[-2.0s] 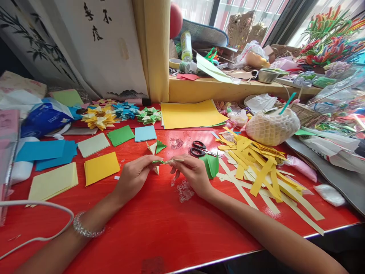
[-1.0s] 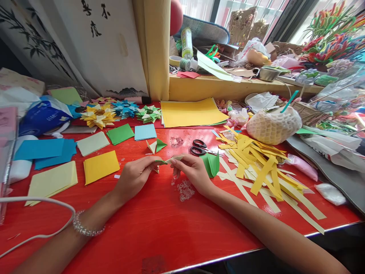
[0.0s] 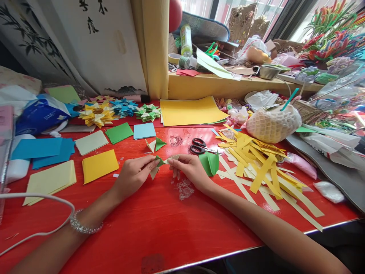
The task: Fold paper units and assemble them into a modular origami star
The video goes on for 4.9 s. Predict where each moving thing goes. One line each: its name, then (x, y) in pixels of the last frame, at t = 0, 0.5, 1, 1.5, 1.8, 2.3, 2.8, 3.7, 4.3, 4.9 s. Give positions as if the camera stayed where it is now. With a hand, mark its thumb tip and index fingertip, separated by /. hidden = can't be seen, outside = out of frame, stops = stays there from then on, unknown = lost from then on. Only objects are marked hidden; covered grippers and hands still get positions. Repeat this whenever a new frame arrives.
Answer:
cream folded paper unit: (171, 160) (172, 160) (174, 158) (174, 158) (174, 159) (173, 162) (174, 162) (173, 165) (172, 169) (176, 164)
left hand: (158, 162)/(159, 168) (160, 165)/(156, 175) (161, 165)/(154, 176) (160, 165)/(152, 176) (163, 169)/(163, 168) (160, 166)/(163, 164) (160, 167)/(163, 165) (157, 165)/(163, 164) stops
right hand: (171, 160)/(172, 169) (170, 163)/(175, 171) (168, 161)/(170, 171) (169, 162)/(173, 173) (170, 162)/(173, 172) (175, 162)/(168, 164) (174, 164)/(169, 164) (172, 166)/(166, 167) (178, 165)/(167, 165) (174, 164)/(168, 166)

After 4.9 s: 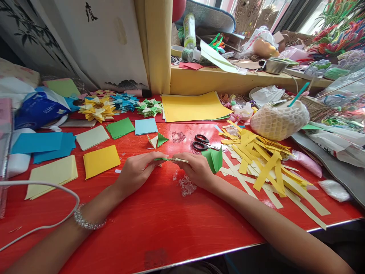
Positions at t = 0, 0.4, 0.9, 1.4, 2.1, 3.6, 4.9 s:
green and cream joined origami piece: (160, 161) (160, 161) (160, 160) (160, 160) (161, 163) (163, 170) (162, 169)
left hand: (160, 162)/(167, 157) (160, 162)/(167, 157) (159, 161)/(166, 157) (159, 162)/(166, 157) (163, 165)/(167, 160) (166, 160)/(168, 168) (166, 159)/(166, 167)
right hand: (177, 160)/(171, 162) (176, 161)/(171, 161) (176, 163)/(170, 163) (175, 162)/(170, 162) (175, 165)/(177, 171) (174, 156)/(184, 177) (172, 156)/(180, 170)

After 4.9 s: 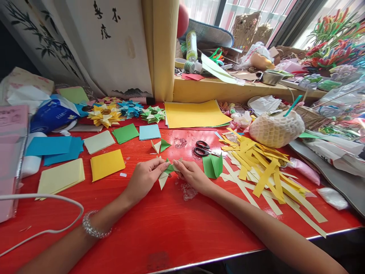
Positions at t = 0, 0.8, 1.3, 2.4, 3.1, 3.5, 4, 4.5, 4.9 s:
green and cream joined origami piece: (166, 174) (148, 151) (142, 149) (165, 165) (160, 169) (163, 172) (163, 175) stops
cream folded paper unit: (176, 168) (149, 140) (141, 137) (172, 151) (170, 159) (171, 161) (170, 162) (171, 163) (172, 165)
green folded paper unit: (164, 145) (164, 145) (163, 146) (179, 159) (183, 161) (184, 161) (183, 163) stops
cream folded paper unit: hidden (155, 166) (170, 172) stops
left hand: (170, 163)/(170, 172) (147, 147)/(146, 139) (141, 148)/(141, 141) (168, 162)/(167, 149) (169, 163)/(169, 155) (172, 165)/(173, 163) (170, 163)/(173, 164) stops
right hand: (176, 161)/(182, 175) (152, 174)/(154, 156) (165, 150)/(166, 138) (182, 160)/(177, 149) (186, 157)/(182, 160) (184, 162)/(182, 161) (184, 161)/(183, 162) stops

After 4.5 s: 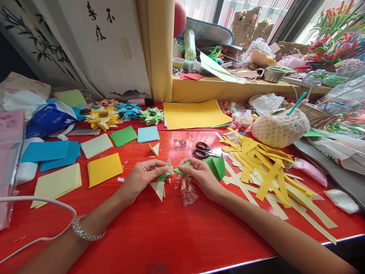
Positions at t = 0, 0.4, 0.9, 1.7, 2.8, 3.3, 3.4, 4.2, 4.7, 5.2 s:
cream folded paper unit: (169, 167) (170, 170) (170, 172) (173, 177) (170, 179) stops
green folded paper unit: (181, 170) (181, 170) (182, 172) (188, 165) (187, 172) (186, 170) (187, 171) (189, 187) (190, 180) (189, 180)
left hand: (169, 168)/(171, 171) (170, 169)/(171, 171) (170, 172)/(172, 175) (174, 180)/(174, 179) (165, 180)/(169, 180) (165, 180)/(170, 181) (164, 181)/(170, 180) (163, 182)/(168, 182) stops
right hand: (181, 166)/(181, 168) (181, 167)/(181, 169) (182, 170)/(180, 170) (183, 171)/(181, 171) (184, 177)/(179, 179) (182, 176)/(183, 182) (183, 176)/(181, 181) (189, 186)/(179, 184) (187, 184)/(181, 181) (187, 183)/(181, 181)

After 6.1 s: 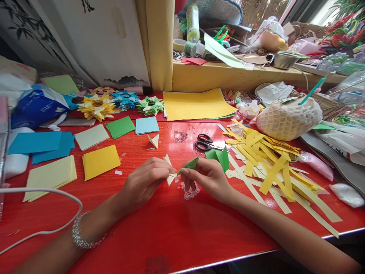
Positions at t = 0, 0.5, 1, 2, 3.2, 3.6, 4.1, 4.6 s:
green and cream joined origami piece: hidden hidden hidden (163, 180) (161, 190) (161, 191) (142, 174) (132, 165)
cream folded paper unit: (171, 177) (170, 177) (170, 176) (169, 167) (169, 175) (170, 177) (154, 164) (141, 154)
green folded paper unit: (190, 165) (192, 173) (191, 170) (183, 163) (179, 175) (178, 176) (163, 163) (150, 152)
cream folded paper unit: (167, 159) (167, 159) (167, 159) (167, 159) (166, 152) (162, 155) (152, 145) (152, 144)
creased green paper square: (220, 158) (220, 158) (220, 158) (220, 158) (216, 163) (194, 157) (190, 157) (183, 176)
creased green paper square: (210, 155) (210, 155) (210, 155) (210, 155) (210, 158) (186, 158) (186, 158) (199, 159)
left hand: (165, 178)/(174, 181) (164, 178)/(172, 179) (164, 177)/(173, 176) (170, 163)/(172, 165) (167, 163)/(170, 159) (170, 172)/(176, 163) (144, 157)/(156, 160) (177, 171)/(175, 162)
right hand: (185, 172)/(185, 180) (185, 178)/(182, 178) (186, 176)/(182, 177) (182, 165)/(184, 177) (213, 156)/(224, 156) (197, 148)/(195, 154) (198, 146)/(196, 152) (187, 177)/(177, 155)

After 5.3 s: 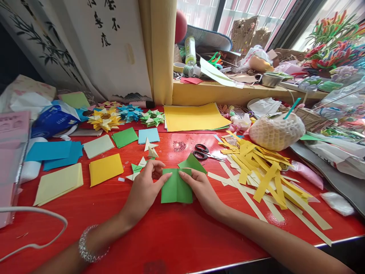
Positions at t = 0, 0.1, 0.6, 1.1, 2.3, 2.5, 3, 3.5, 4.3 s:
left hand: (169, 173)/(165, 167) (168, 172)/(165, 172) (168, 179)/(172, 177) (168, 186)/(176, 184) (174, 176)/(170, 184) (173, 174)/(170, 182) (174, 177)/(171, 184) (173, 174)/(172, 181) (169, 169)/(174, 174)
right hand: (181, 171)/(176, 179) (181, 171)/(178, 181) (182, 172)/(183, 184) (181, 173)/(179, 183) (176, 183)/(175, 163) (175, 184)/(174, 164) (179, 177)/(177, 164) (179, 177)/(173, 170) (182, 174)/(173, 168)

